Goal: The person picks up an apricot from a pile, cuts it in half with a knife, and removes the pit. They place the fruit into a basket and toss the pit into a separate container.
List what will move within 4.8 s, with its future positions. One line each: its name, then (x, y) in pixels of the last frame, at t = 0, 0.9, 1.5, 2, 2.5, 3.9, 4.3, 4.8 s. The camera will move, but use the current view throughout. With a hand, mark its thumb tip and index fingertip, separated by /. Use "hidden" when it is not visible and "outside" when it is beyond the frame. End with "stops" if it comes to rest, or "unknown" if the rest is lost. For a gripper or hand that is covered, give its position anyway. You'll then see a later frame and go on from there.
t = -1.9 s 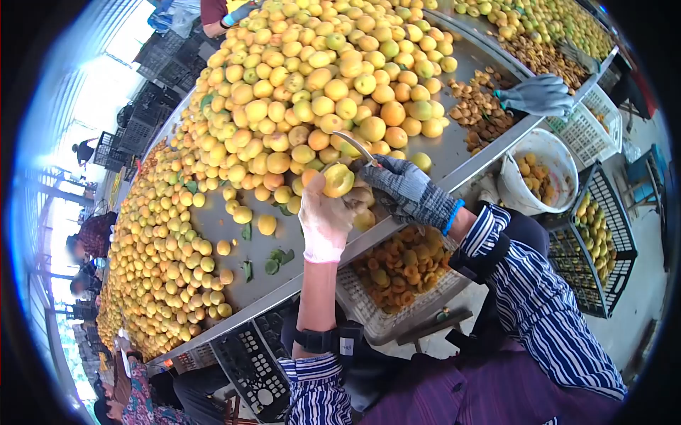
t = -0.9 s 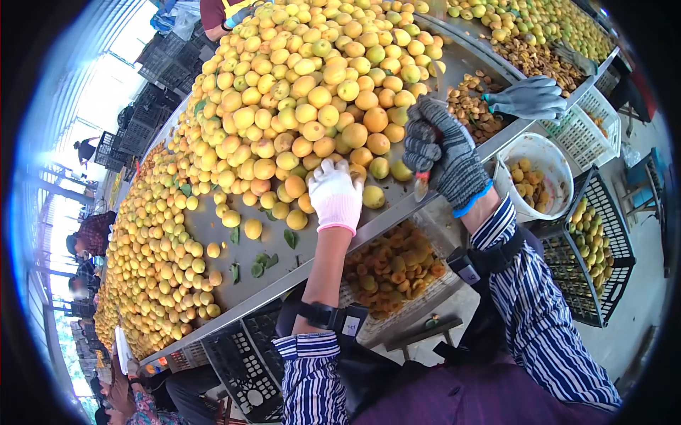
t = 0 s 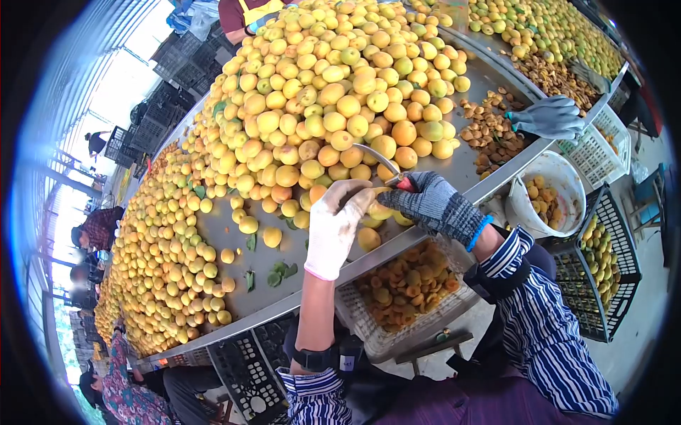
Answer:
curved knife with red handle: (402, 181) (418, 89) (440, 87) (425, 105) (408, 121) (452, 118) (422, 145) (427, 101)
yellow-orange apricot: (378, 200) (331, 191) (365, 205) (362, 203) (363, 215) (383, 194) (381, 204) (364, 167)
left hand: (366, 193)/(368, 189) (299, 181)/(350, 175) (342, 190)/(377, 194) (378, 203)/(385, 204) (338, 190)/(379, 217) (396, 185)/(394, 174) (364, 182)/(384, 197) (358, 172)/(365, 151)
right hand: (385, 204)/(388, 196) (392, 92)/(362, 93) (402, 79)/(370, 83) (377, 91)/(363, 97) (360, 109)/(348, 116) (399, 101)/(390, 97) (360, 148)/(361, 128) (393, 98)/(385, 108)

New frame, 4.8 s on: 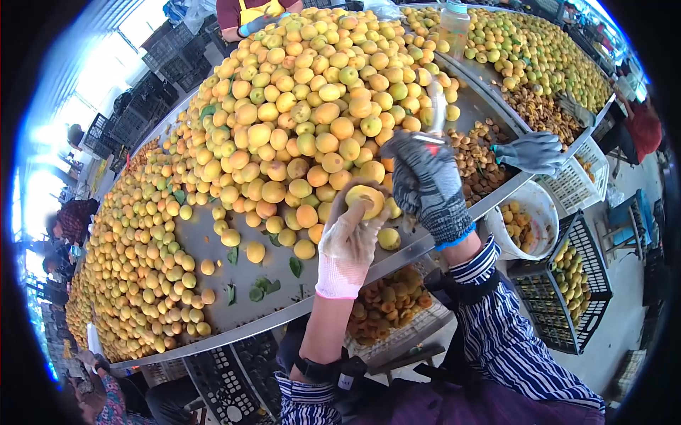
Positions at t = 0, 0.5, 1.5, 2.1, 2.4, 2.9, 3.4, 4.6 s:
curved knife with red handle: (431, 143) (383, 182) (488, 160) (462, 187) (429, 204) (446, 174) (446, 156) (436, 163)
yellow-orange apricot: (365, 201) (348, 203) (386, 232) (387, 240) (384, 241) (393, 239) (401, 242) (401, 246)
left hand: (358, 204)/(364, 182) (310, 198)/(336, 181) (377, 221)/(390, 213) (369, 219)/(390, 223) (362, 213)/(385, 226) (382, 226)/(385, 217) (390, 229)/(383, 215) (395, 233)/(390, 220)
right hand: (400, 137)/(390, 145) (359, 201)/(364, 203) (445, 146)/(427, 141) (408, 173)/(405, 156) (380, 189)/(375, 173) (417, 153)/(403, 157) (429, 142)/(424, 162) (411, 162)/(402, 164)

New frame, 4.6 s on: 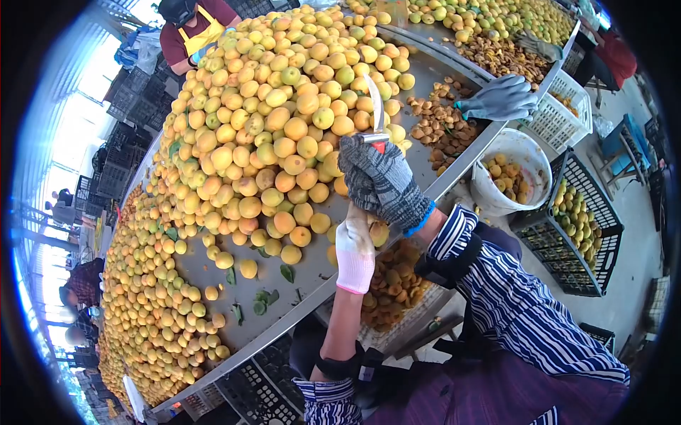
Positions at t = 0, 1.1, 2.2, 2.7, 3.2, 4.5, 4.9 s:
curved knife with red handle: (378, 140) (365, 158) (389, 134) (352, 183) (401, 129) (390, 193) (380, 203)
yellow-orange apricot: (377, 231) (378, 230) (371, 227) (362, 222) (352, 217) (374, 205) (345, 210)
left hand: (366, 219)/(360, 207) (362, 210)/(389, 210) (351, 210)/(371, 215) (363, 209)/(378, 205) (366, 214)/(348, 202) (373, 205)/(371, 190) (326, 201)/(334, 190)
right hand: (350, 147)/(344, 151) (328, 179)/(331, 174) (366, 133)/(366, 152) (317, 188)/(323, 175) (366, 124)/(362, 135) (381, 204)/(377, 220) (368, 234)/(361, 217)

